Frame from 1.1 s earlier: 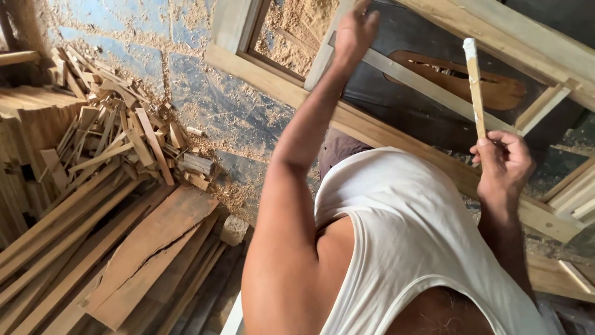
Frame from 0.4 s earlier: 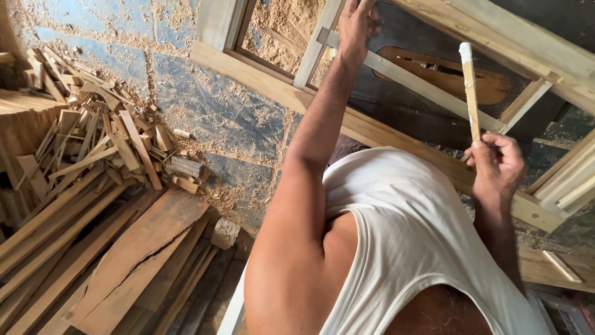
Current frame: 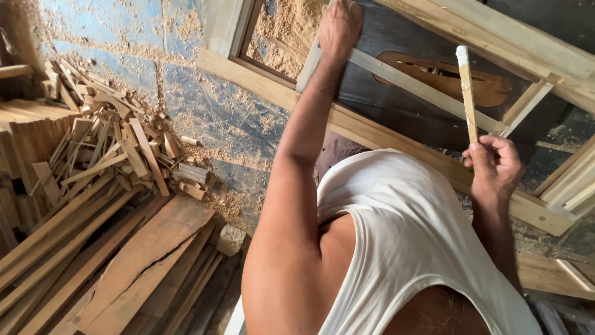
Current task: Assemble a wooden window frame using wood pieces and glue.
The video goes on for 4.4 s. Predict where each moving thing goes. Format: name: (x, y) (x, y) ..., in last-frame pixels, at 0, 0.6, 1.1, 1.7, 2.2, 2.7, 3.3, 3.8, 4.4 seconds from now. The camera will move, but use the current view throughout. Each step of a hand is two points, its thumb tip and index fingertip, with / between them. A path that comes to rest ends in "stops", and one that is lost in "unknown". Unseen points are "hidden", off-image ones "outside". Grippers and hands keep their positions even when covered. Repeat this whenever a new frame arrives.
thin wooden glue stick with white tip: (468, 98) (466, 98) (452, 96) (430, 81) (441, 90) (435, 95) (454, 102) (542, 114) outside
left hand: (355, 1)/(344, 6) outside (314, 31)/(303, 46) (309, 92)/(294, 75) (323, 96)/(298, 110) (292, 64)/(293, 94) (343, 112)/(334, 118) (372, 131)/(367, 129) (447, 144)/(445, 141)
right hand: (474, 143)/(480, 140) (474, 142)/(479, 138) (462, 141)/(465, 138) (445, 120)/(451, 121) (451, 129)/(456, 130) (445, 134)/(451, 134) (463, 143)/(466, 142) (531, 155)/(534, 155) outside

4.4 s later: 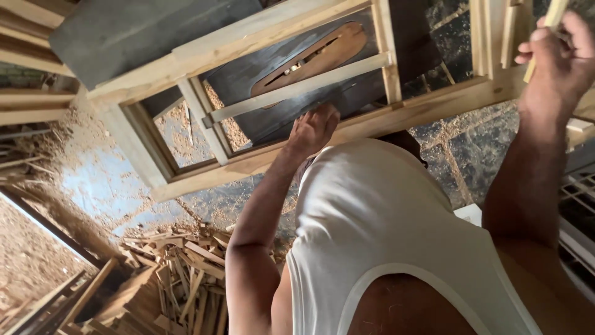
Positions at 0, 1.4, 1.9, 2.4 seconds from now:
thin wooden glue stick with white tip: (552, 20) outside hidden hidden
short wooden crossbar piece: (509, 35) (386, 51) (290, 126) (275, 125)
left hand: (335, 114)/(333, 113) (385, 79)/(384, 66) (313, 150)/(303, 144) (298, 153)/(284, 144)
right hand: (540, 35)/(544, 21) outside unknown

